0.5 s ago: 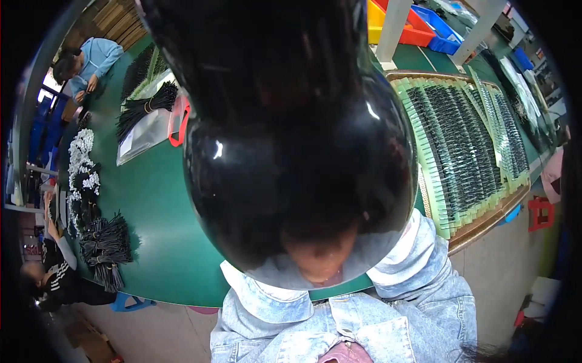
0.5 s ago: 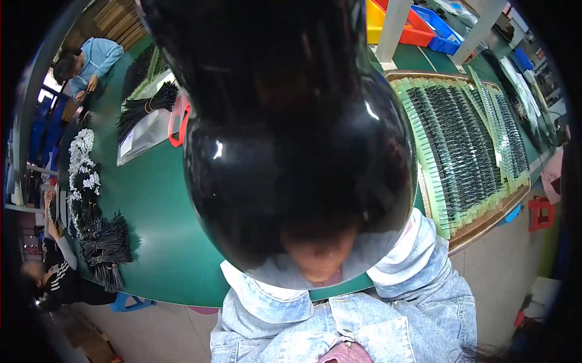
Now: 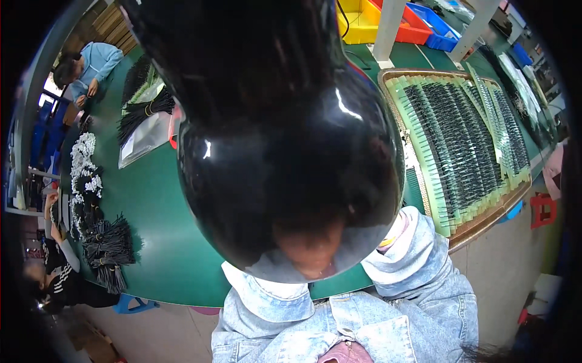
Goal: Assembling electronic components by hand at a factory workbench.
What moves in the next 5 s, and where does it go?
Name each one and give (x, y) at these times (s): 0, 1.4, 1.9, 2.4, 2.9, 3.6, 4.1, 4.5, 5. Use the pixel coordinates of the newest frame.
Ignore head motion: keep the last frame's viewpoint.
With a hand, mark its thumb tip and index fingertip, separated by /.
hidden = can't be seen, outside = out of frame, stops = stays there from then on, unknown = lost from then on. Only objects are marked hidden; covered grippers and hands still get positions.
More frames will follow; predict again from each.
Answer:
left hand: (300, 197)/(275, 172) (297, 210)/(275, 185) (295, 215)/(273, 190) (304, 213)/(283, 187) (294, 219)/(273, 193) (299, 226)/(280, 200) (300, 231)/(282, 204) stops

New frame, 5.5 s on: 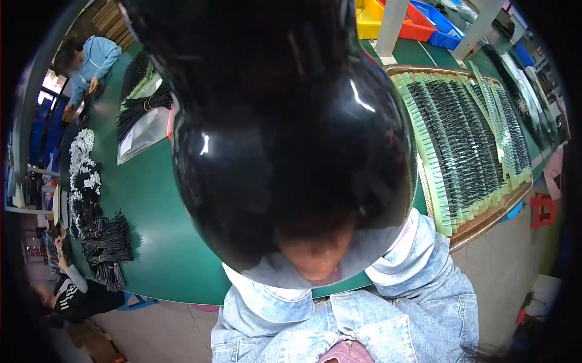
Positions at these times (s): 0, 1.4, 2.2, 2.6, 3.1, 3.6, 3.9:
left hand: (297, 233)/(280, 206) (307, 246)/(292, 219) (310, 250)/(297, 222) (314, 254)/(301, 226) (317, 252)/(306, 223) (264, 239)/(261, 222) (267, 203)/(244, 174)
right hand: (315, 218)/(311, 203) (311, 214)/(306, 198) (322, 208)/(314, 199) (319, 211)/(313, 204) (318, 213)/(312, 204) (327, 203)/(325, 191) (320, 268)/(318, 253)

